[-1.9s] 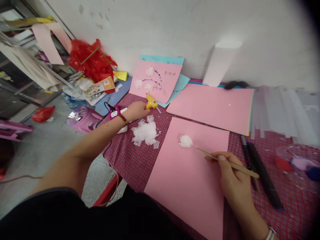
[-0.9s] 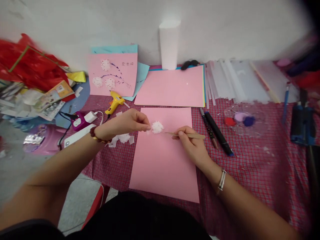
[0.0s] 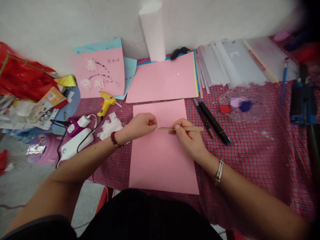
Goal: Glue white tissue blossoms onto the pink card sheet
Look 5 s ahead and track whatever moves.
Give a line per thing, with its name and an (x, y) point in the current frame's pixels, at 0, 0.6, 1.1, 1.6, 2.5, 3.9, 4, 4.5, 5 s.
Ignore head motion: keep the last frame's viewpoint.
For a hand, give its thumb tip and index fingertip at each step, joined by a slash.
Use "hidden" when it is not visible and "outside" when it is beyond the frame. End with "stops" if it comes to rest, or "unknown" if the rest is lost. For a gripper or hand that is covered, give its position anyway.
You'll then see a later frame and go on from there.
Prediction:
wooden craft stick: (182, 129) (176, 130) (183, 128) (184, 128) (174, 130) (176, 125) (176, 126) (173, 126) (177, 124)
left hand: (156, 125)/(155, 128) (129, 110)/(131, 103) (107, 114)/(107, 116) (112, 119)/(111, 120) (130, 95)/(130, 98) (155, 120)/(152, 125) (156, 120)/(154, 124) (139, 133)/(147, 113) (116, 110)/(119, 108)
right hand: (176, 125)/(174, 131) (170, 128)/(166, 133) (175, 126)/(172, 129) (175, 126)/(172, 129) (172, 130)/(167, 130) (174, 125)/(168, 127) (173, 125)/(167, 127) (170, 126)/(165, 128) (174, 122)/(169, 125)

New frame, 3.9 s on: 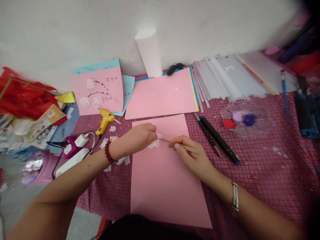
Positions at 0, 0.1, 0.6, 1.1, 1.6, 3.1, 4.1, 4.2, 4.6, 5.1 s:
wooden craft stick: (179, 145) (179, 146) (176, 146) (180, 144) (187, 143) (179, 146) (179, 147) (182, 147) (183, 151) (185, 153)
small white tissue piece: hidden hidden hidden hidden hidden hidden (160, 153) (159, 147) stops
left hand: (156, 138)/(153, 143) (157, 138)/(155, 142) (139, 153)/(147, 130) (114, 131)/(118, 127) (109, 130)/(114, 125) (144, 157)/(148, 153) (154, 153)/(154, 157) (153, 148)/(152, 154) (153, 148)/(152, 153) (156, 148)/(152, 153)
right hand: (176, 145)/(170, 147) (175, 145)/(169, 147) (172, 146)/(167, 148) (176, 142)/(171, 145) (179, 140)/(176, 142) (173, 143)/(169, 148) (174, 145)/(170, 150) (177, 144)/(173, 149) (176, 149)/(173, 155) (177, 151)/(174, 158)

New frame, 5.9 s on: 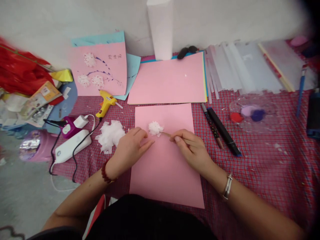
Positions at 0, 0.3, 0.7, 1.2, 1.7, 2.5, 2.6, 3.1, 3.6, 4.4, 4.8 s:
wooden craft stick: (180, 139) (180, 138) (193, 139) (186, 134) (185, 134) (185, 125) (183, 130) (183, 133) (183, 136) stops
yellow hot glue gun: (107, 102) (107, 102) (107, 102) (107, 102) (107, 102) (106, 100) (107, 100) (187, 121) (202, 114) (184, 115) (183, 116)
left hand: (152, 141)/(146, 141) (151, 150)/(148, 147) (151, 150)/(149, 148) (142, 135)/(145, 126) (121, 120)/(123, 118) (108, 112)/(103, 116) (107, 111)/(104, 116) (181, 156)/(174, 154) (160, 120)/(160, 126) (156, 130)/(160, 124) (156, 132)/(160, 129)
right hand: (176, 138)/(172, 142) (175, 138)/(169, 140) (184, 134)/(178, 138) (181, 134)/(176, 133) (180, 135)/(175, 132) (191, 133)/(179, 127) (195, 133)/(180, 124) (176, 130)/(169, 117) (199, 113)/(191, 123) (178, 121)/(182, 131) (179, 120)/(183, 134)

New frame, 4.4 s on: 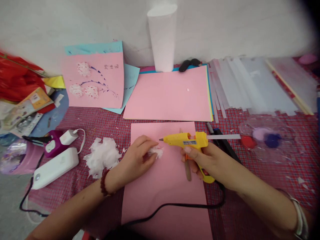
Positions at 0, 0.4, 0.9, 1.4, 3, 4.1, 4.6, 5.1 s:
wooden craft stick: (187, 167) (187, 167) (187, 167) (187, 167) (179, 138) (198, 144) stops
yellow hot glue gun: (189, 142) (188, 144) (181, 144) (187, 149) (108, 110) stops
left hand: (154, 153)/(159, 146) (155, 155)/(160, 152) (154, 157)/(160, 152) (154, 157)/(157, 156) (95, 122)/(96, 118) (117, 145)/(117, 147) (103, 165)/(112, 166) (106, 158)/(105, 160)
right hand: (182, 148)/(186, 159) (182, 148)/(187, 163) (176, 150)/(177, 157) (182, 156)/(183, 162) (184, 152)/(180, 145) (193, 144)/(192, 142) stops

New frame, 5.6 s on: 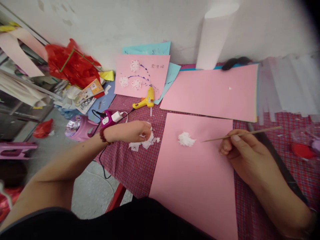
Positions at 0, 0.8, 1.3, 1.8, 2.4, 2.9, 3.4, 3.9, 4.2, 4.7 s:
wooden craft stick: (242, 135) (235, 136) (239, 136) (235, 132) (224, 134) (232, 133) (235, 132) (223, 129) (225, 131) (227, 129)
small white tissue piece: hidden (167, 124) (197, 115) (195, 135) (192, 134) hidden hidden hidden hidden hidden
small white tissue piece: hidden hidden hidden hidden hidden hidden hidden (189, 128) (189, 132) (192, 133)
left hand: (146, 138)/(146, 142) (165, 125)/(164, 124) (192, 115)/(190, 119) (195, 134)/(193, 136) (184, 141)/(192, 130) (167, 123)/(174, 122) (165, 126)/(162, 129) (187, 122)/(184, 126) (187, 128)/(183, 132) (190, 132)/(186, 137)
right hand: (230, 136)/(230, 135) (229, 137)/(228, 136) (230, 136)/(229, 135) (226, 132)/(224, 132) (216, 136)/(213, 136) (222, 133)/(220, 133) (224, 131)/(223, 133) (214, 130)/(212, 131) (216, 132)/(213, 133) (218, 129)/(217, 130)

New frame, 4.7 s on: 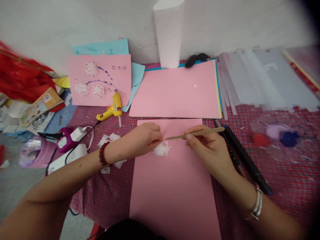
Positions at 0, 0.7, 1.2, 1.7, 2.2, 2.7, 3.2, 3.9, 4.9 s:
wooden craft stick: (194, 134) (194, 135) (199, 132) (199, 133) (199, 131) (199, 130) (193, 130) (186, 134) (195, 130)
small white tissue piece: hidden (130, 155) (130, 155) (129, 156) (148, 140) (165, 138) (161, 136) (159, 141) hidden
left hand: (161, 141)/(159, 147) (128, 132)/(132, 131) (128, 154)/(137, 154) (125, 155)/(127, 159) (144, 137)/(144, 139) (159, 138)/(162, 137) (155, 139)/(162, 135) (132, 128)/(137, 125) (111, 145)/(123, 140)
right hand: (186, 135)/(186, 136) (185, 137)/(185, 139) (188, 134)/(189, 134) (189, 134)/(189, 134) (190, 132)/(190, 134) (190, 130)/(190, 132) (184, 132)/(183, 132) (179, 136)/(179, 138) (185, 132)/(184, 134)

